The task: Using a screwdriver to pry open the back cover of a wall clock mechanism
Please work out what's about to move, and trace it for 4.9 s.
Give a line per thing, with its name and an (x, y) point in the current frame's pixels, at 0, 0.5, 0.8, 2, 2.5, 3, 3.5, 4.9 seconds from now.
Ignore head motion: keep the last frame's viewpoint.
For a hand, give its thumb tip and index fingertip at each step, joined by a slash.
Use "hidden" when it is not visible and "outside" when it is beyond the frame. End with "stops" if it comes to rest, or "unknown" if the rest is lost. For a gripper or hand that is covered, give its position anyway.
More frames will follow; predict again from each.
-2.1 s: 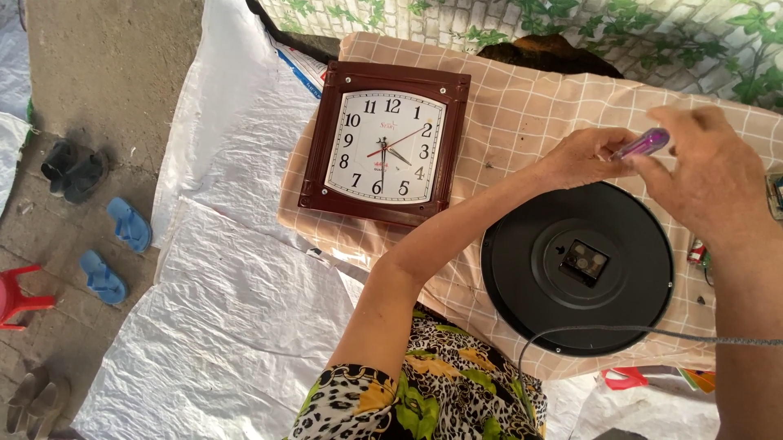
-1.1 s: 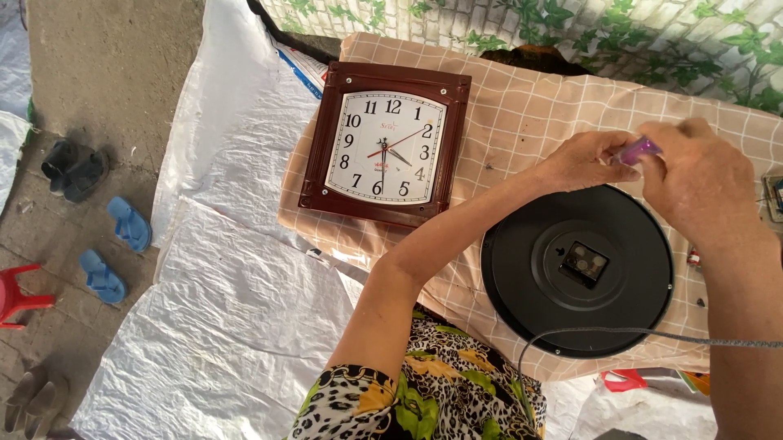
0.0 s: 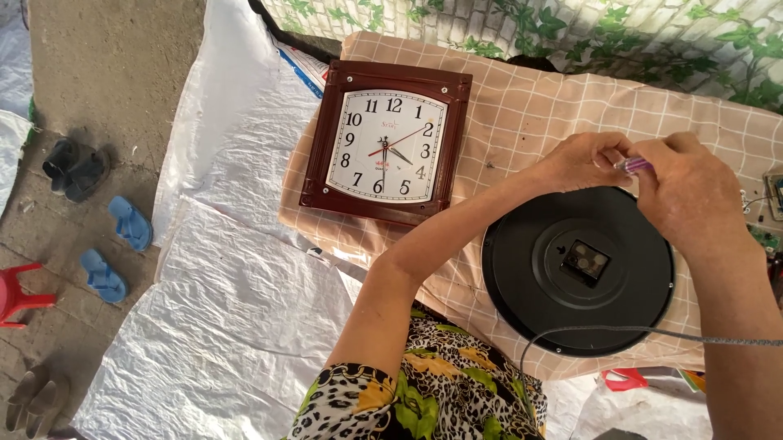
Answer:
purple-handled screwdriver: (625, 165) (663, 180) (686, 207) (667, 304) (684, 267) (658, 202) (643, 178) (610, 140)
round black wall clock: (579, 269) (579, 269) (579, 269) (581, 274) (586, 258) (595, 261) (595, 259) (587, 250)
left hand: (624, 186)/(632, 164) (586, 171)/(600, 175) (587, 177)/(594, 185) (533, 215)/(536, 193) (520, 212)/(520, 190) (527, 223)/(524, 199) (525, 217)/(523, 196) (627, 153)/(634, 127)
right hand: (648, 167)/(641, 156) (694, 188)/(692, 174) (714, 224)/(716, 204) (681, 342)/(696, 341) (705, 303)/(726, 298) (688, 218)/(717, 203) (670, 184)/(689, 164) (635, 146)/(623, 129)

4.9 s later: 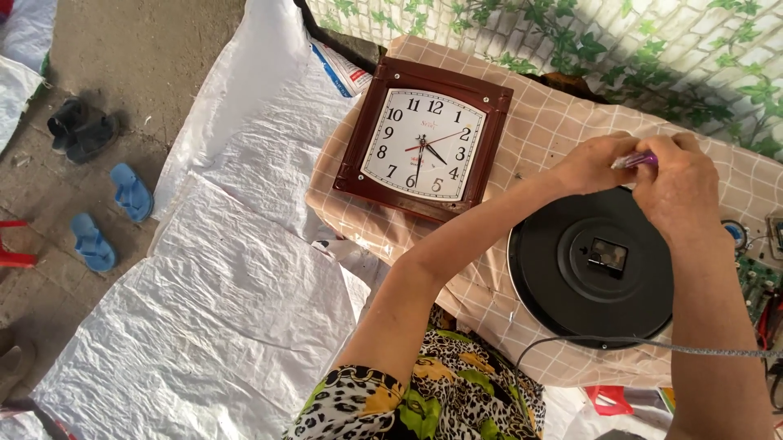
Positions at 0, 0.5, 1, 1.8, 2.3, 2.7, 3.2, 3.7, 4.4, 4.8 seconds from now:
left hand: (636, 178)/(646, 156) (633, 170)/(651, 139) (639, 170)/(653, 146) (641, 176)/(638, 157) (643, 167)/(639, 154) (641, 174)/(637, 155) (639, 174)/(635, 157) (636, 171)/(638, 150) (639, 177)/(646, 158) (633, 174)/(645, 158)
right hand: (649, 170)/(641, 153) (653, 159)/(654, 130) (657, 160)/(646, 132) (642, 152)/(651, 134) (654, 147)/(666, 143) (645, 150)/(669, 132) (643, 150)/(650, 128) (656, 151)/(658, 134) (646, 159)/(657, 126) (645, 163)/(644, 128)

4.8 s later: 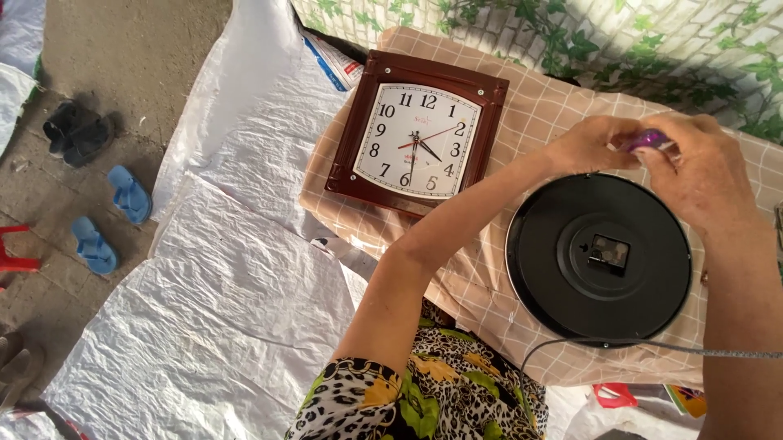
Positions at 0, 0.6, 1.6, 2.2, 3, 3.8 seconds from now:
left hand: (638, 167)/(650, 150) (646, 163)/(640, 147) (630, 157)/(655, 129) (634, 162)/(643, 145) (633, 161)/(650, 140) (638, 168)/(645, 148)
right hand: (650, 156)/(648, 119) (650, 140)/(666, 127) (670, 149)/(643, 136) (642, 155)/(649, 117) (676, 149)/(653, 132) (641, 139)/(663, 118)

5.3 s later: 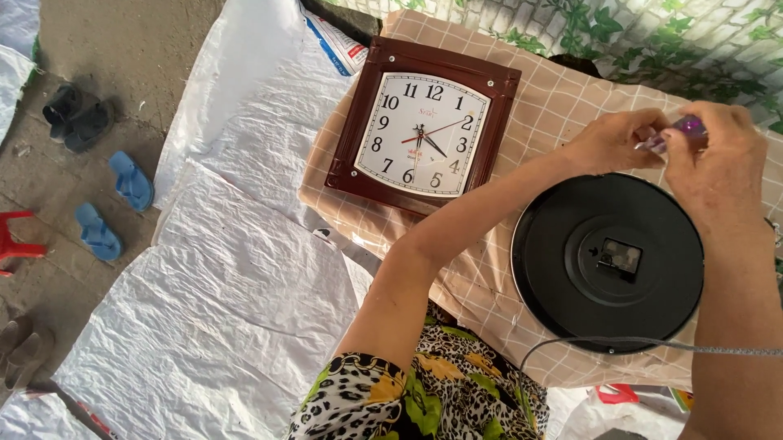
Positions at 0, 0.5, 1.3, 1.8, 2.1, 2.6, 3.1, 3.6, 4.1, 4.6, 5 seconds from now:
purple-handled screwdriver: (658, 141) (655, 142) (652, 147) (659, 157) (710, 214) (730, 334) (737, 368) (698, 387) (680, 379) (617, 381) (654, 362)
round black wall clock: (608, 262) (608, 262) (608, 262) (608, 262) (608, 262) (608, 262) (618, 273) (635, 263) (601, 272) (602, 271) (599, 266)
left hand: (663, 166)/(669, 139) (657, 161)/(669, 142) (646, 170)/(660, 142) (633, 173)/(648, 142) (598, 172)/(607, 175) (596, 181)/(598, 184) (591, 181)/(594, 183) (542, 209)/(556, 188) (536, 195)/(541, 173) (541, 188)/(541, 186) (513, 201)/(529, 184)
right hand: (677, 133)/(688, 114) (680, 139)/(673, 117) (656, 140)/(671, 124) (679, 154)/(684, 122) (743, 230)/(779, 205) (767, 368)/(779, 351) outside/(779, 402) (770, 425)/(742, 414) (719, 386)/(737, 372) (657, 353)/(647, 345) (691, 325)/(676, 324)

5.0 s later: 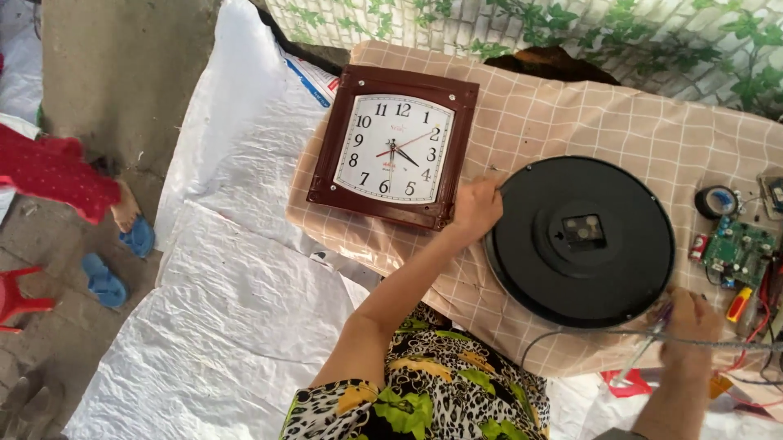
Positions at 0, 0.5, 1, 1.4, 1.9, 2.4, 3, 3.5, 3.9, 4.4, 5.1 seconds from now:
purple-handled screwdriver: (653, 331) (673, 273) (561, 172) (557, 168) (559, 168) (557, 168) (561, 167) (565, 162) (565, 162) (560, 162) (554, 154)
left hand: (493, 193)/(505, 176) (498, 229)/(499, 218) (520, 190)/(531, 159) (550, 183)/(562, 163) (553, 182)/(563, 165) (553, 183)/(564, 164) (557, 183)/(568, 160) (559, 179)/(568, 156) (558, 178)/(568, 157) (557, 180)/(565, 155) (554, 172)/(561, 153)
right hand: (681, 289)/(668, 290) (719, 228)/(719, 223) (573, 157)/(588, 142) (563, 153)/(577, 137) (567, 153)/(582, 136) (564, 154)/(575, 137) (568, 153)/(582, 136) (572, 147)/(584, 127) (572, 148)/(585, 131) (567, 149)/(578, 126) (563, 153)/(563, 113)

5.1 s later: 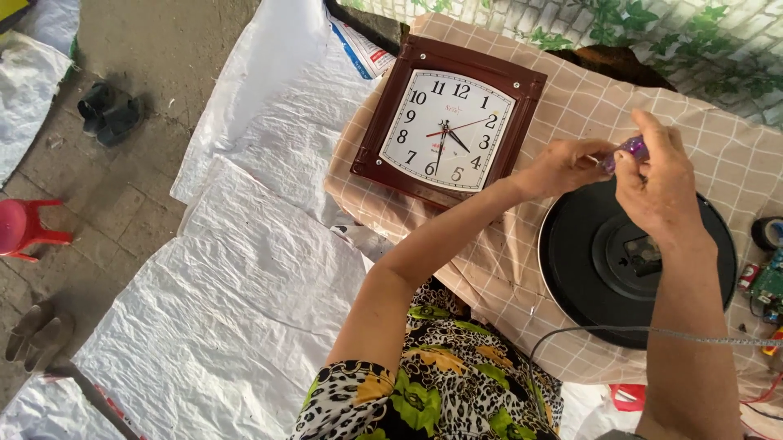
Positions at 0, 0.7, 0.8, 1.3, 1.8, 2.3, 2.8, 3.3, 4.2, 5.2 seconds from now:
left hand: (605, 176)/(618, 157) (606, 169)/(606, 150) (612, 171)/(601, 153) (621, 172)/(618, 146) (620, 173)/(618, 149) (624, 173)/(621, 147) (625, 167)/(627, 142) (622, 169)/(629, 142) (613, 171)/(631, 155) (604, 185)/(607, 146)
right hand: (625, 158)/(635, 114) (611, 149)/(622, 125) (615, 150)/(619, 125) (622, 147)/(638, 128) (624, 149)/(634, 129) (624, 149)/(637, 129) (634, 141)/(642, 122) (626, 146)/(639, 124) (630, 157)/(616, 141) (614, 156)/(634, 136)

